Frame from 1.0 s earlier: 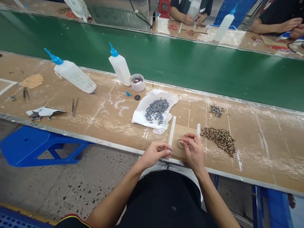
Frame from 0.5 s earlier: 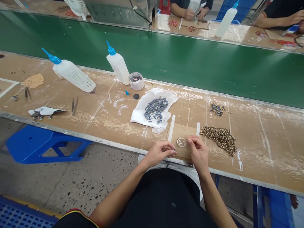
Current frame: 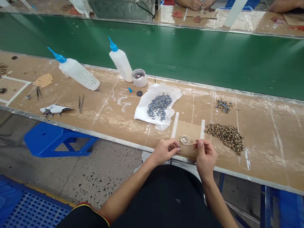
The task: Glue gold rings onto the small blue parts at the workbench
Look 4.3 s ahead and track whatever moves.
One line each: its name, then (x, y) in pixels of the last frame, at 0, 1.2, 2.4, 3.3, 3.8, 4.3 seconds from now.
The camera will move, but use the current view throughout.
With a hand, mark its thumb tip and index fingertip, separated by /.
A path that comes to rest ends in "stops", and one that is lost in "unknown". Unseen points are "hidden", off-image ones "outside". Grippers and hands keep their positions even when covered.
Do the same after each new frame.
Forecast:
thin wooden glue stick: (191, 144) (186, 148) (184, 139) stops
small blue part: (179, 149) (181, 149) (176, 145) (177, 149) (192, 150) (200, 151)
small gold ring: hidden hidden hidden (220, 124) (222, 148) (217, 154)
left hand: (181, 151)/(179, 150) (182, 151)/(181, 151) (177, 147)/(175, 147) (178, 151)/(176, 150) (192, 152)/(191, 153) (198, 153)/(199, 154)
right hand: (199, 142)/(197, 142) (192, 147)/(189, 147) (220, 123)/(219, 123) (221, 125)/(219, 124) (223, 149)/(222, 146) (218, 162)/(218, 154)

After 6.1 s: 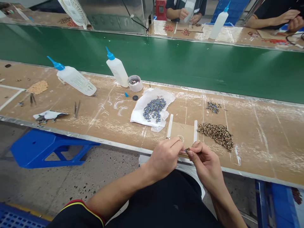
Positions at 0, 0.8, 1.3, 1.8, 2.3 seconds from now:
small blue part: (184, 151) (180, 152) (183, 152) (182, 156) (176, 152)
small gold ring: (188, 150) (183, 151) (185, 151) (185, 155) (178, 153)
left hand: (180, 147)/(182, 154) (179, 153)/(181, 157) (180, 154)/(180, 162) (178, 154)/(177, 162) (173, 151)/(174, 154)
right hand: (190, 152)/(191, 157) (185, 153)/(185, 155) (186, 154)/(184, 155) (187, 156)/(188, 164) (183, 155)/(180, 161)

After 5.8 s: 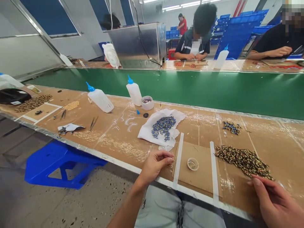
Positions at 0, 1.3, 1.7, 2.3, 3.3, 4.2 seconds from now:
thin wooden glue stick: (193, 164) (193, 164) (193, 164) (198, 163) (200, 161) (199, 174)
small blue part: (173, 159) (185, 169) (182, 166) (184, 174) (187, 176) (193, 175)
left hand: (173, 159)/(173, 157) (184, 168)/(187, 170) (183, 168)/(184, 165) (185, 175)/(183, 174) (187, 178)/(188, 177) (193, 178)/(192, 179)
right hand: (254, 181)/(253, 179) (260, 180)/(258, 178) (233, 176)/(231, 171) (204, 167)/(203, 161) (207, 161)/(204, 163) (206, 173)/(204, 171)

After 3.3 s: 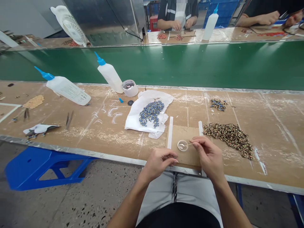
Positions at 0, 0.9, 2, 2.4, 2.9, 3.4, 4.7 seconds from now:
thin wooden glue stick: (189, 144) (188, 155) (190, 149) (184, 145) stops
small blue part: (177, 160) (183, 158) (182, 159) (178, 158) (178, 159) (182, 168) outside
small gold ring: hidden hidden hidden hidden (203, 133) (204, 149) outside
left hand: (178, 161)/(178, 160) (183, 160)/(182, 161) (183, 161)/(182, 161) (178, 159)/(178, 159) (179, 161)/(177, 159) (183, 172)/(182, 169) outside
right hand: (195, 144)/(192, 145) (194, 154)/(193, 153) (195, 149)/(192, 149) (207, 140)/(204, 136) (206, 137)/(201, 136) (208, 149)/(209, 153) outside

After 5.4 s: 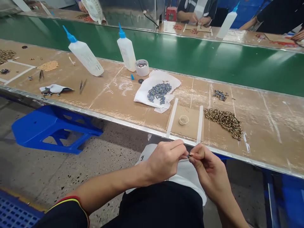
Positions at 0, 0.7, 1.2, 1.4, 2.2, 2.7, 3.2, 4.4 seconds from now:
small blue part: (188, 155) (198, 137) (198, 137) (197, 138) hidden hidden hidden hidden
small gold ring: (191, 155) (201, 137) (200, 136) (199, 137) hidden hidden hidden hidden
small blue part: hidden hidden hidden hidden hidden (155, 92) (153, 111) (173, 126)
left hand: (183, 153)/(184, 162) (195, 136)/(196, 141) (193, 135)/(193, 141) (191, 136)/(192, 141) (155, 98)/(156, 97) (154, 93)/(154, 95) (152, 113)/(153, 112) (172, 124)/(175, 128)
right hand: (191, 157)/(197, 167) (202, 138)/(201, 138) (201, 138)/(201, 140) (201, 138)/(201, 141) (221, 87)/(221, 90) (224, 131)/(222, 131) unknown

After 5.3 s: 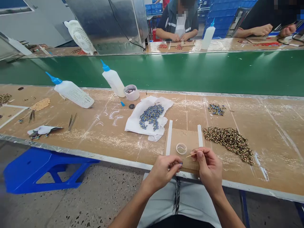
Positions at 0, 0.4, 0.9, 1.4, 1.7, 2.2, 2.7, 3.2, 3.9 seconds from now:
thin wooden glue stick: (192, 155) (188, 157) (186, 158) (188, 156) (184, 148) stops
small blue part: (181, 163) (181, 162) (181, 161) (180, 162) (180, 164) (179, 160) (180, 162) (190, 164) (189, 164)
small gold ring: hidden hidden hidden hidden hidden (255, 160) (252, 158) (204, 163) (192, 163)
left hand: (181, 165)/(183, 166) (181, 164)/(183, 166) (181, 164)/(182, 166) (178, 163)/(181, 165) (178, 162)/(180, 165) (178, 160)/(178, 163) (179, 163)/(180, 166) (188, 166)/(191, 166) (187, 163)/(191, 166)
right hand: (198, 152)/(195, 154) (194, 155)/(191, 156) (192, 156)/(190, 157) (195, 154)/(192, 153) (189, 148)/(185, 145) (258, 163)/(258, 160) (255, 161)/(254, 155) (208, 167)/(206, 163) (194, 167)/(194, 167)

